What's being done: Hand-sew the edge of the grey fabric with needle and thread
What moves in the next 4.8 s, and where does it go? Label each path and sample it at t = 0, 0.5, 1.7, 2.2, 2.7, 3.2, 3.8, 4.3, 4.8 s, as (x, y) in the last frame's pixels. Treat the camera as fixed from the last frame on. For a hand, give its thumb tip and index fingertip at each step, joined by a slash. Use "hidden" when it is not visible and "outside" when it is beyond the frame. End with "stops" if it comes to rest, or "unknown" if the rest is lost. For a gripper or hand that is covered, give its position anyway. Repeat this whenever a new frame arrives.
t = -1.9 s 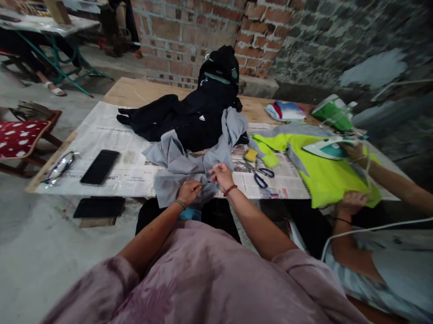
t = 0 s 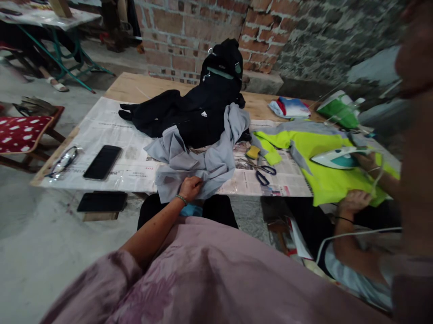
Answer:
sewing needle with thread: hidden hidden (230, 174) (229, 175) (229, 175) (230, 175) (231, 172) (211, 181) (210, 184)
left hand: (201, 183)/(202, 184) (202, 184)/(203, 184) (182, 187)/(185, 186) (171, 168)/(174, 169) (164, 185)/(168, 179) (204, 188)/(205, 180) (205, 187)/(206, 187) stops

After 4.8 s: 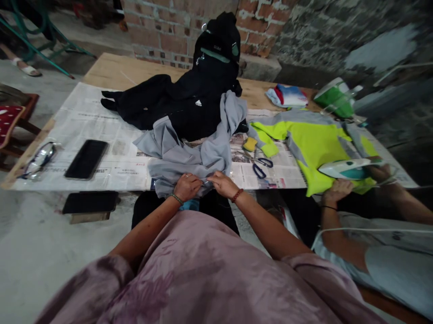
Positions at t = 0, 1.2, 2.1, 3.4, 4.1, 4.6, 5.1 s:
sewing needle with thread: (206, 179) (205, 177) (203, 174) (202, 171) (209, 188) (228, 187) (233, 133)
right hand: (213, 182)/(205, 181) (205, 172)/(206, 174) (203, 172)/(203, 177) (206, 173)/(201, 172) (209, 191)/(211, 186) (228, 191)/(230, 190) (231, 137)/(234, 119)

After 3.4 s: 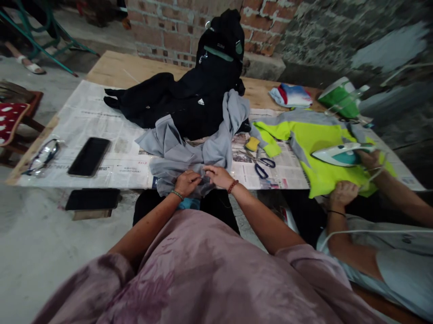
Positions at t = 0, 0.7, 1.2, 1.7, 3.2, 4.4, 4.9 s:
sewing needle with thread: (204, 170) (211, 188) (229, 187) (236, 133) (201, 172) (205, 170) (198, 166)
right hand: (207, 172)/(203, 171) (210, 190)/(212, 185) (229, 190)/(232, 189) (234, 136)/(237, 119) (202, 172)/(200, 173) (207, 161)/(208, 164) (201, 163)/(200, 162)

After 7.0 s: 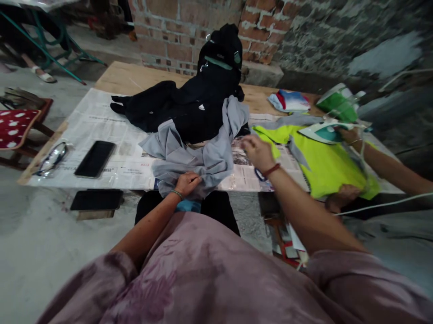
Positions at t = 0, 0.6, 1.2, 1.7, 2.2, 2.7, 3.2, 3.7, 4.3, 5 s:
sewing needle with thread: (242, 141) (226, 166) (236, 160) (198, 184) (199, 181) (199, 180) (196, 180) (197, 180) (197, 180) (203, 174)
right hand: (245, 140)/(241, 141) (230, 166)/(226, 164) (237, 159)/(234, 158) (201, 186)/(197, 188) (201, 182)/(197, 186) (200, 183)/(197, 186) (198, 181)/(195, 184) (198, 179)/(196, 184) (197, 180)/(197, 185) (206, 172)/(203, 172)

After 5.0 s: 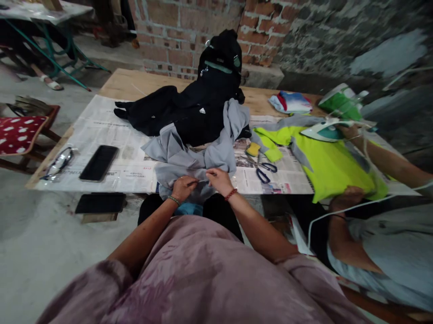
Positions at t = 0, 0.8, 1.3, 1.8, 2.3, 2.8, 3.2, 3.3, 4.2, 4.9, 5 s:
sewing needle with thread: (205, 176) (201, 178) (206, 172) (201, 160) (288, 61) outside (232, 137) (223, 155) hidden hidden hidden
right hand: (208, 174)/(205, 175) (201, 174)/(200, 176) (210, 158)/(211, 159) (203, 162)/(201, 162) (290, 71)/(282, 68) outside (237, 139)/(232, 136) (226, 156)/(223, 154) (228, 165)/(225, 162) stops

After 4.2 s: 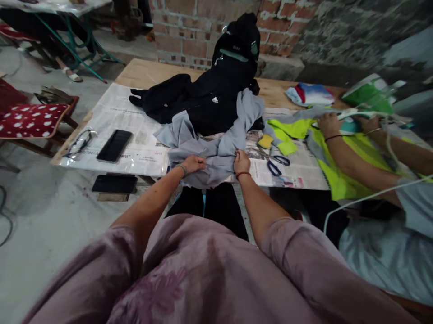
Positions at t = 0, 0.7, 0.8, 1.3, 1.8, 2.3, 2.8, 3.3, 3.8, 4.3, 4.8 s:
sewing needle with thread: hidden hidden hidden hidden hidden hidden (234, 145) (223, 156) (221, 158) (214, 159) (212, 159)
right hand: (238, 155)/(235, 152) (238, 155)/(235, 152) (237, 155)/(235, 152) (237, 155)/(235, 152) (237, 154)/(234, 151) (239, 153)/(236, 152) (235, 146)/(233, 145) (224, 154)/(222, 155) (222, 157)/(220, 158) (217, 163)/(212, 161) (214, 165)/(210, 160)

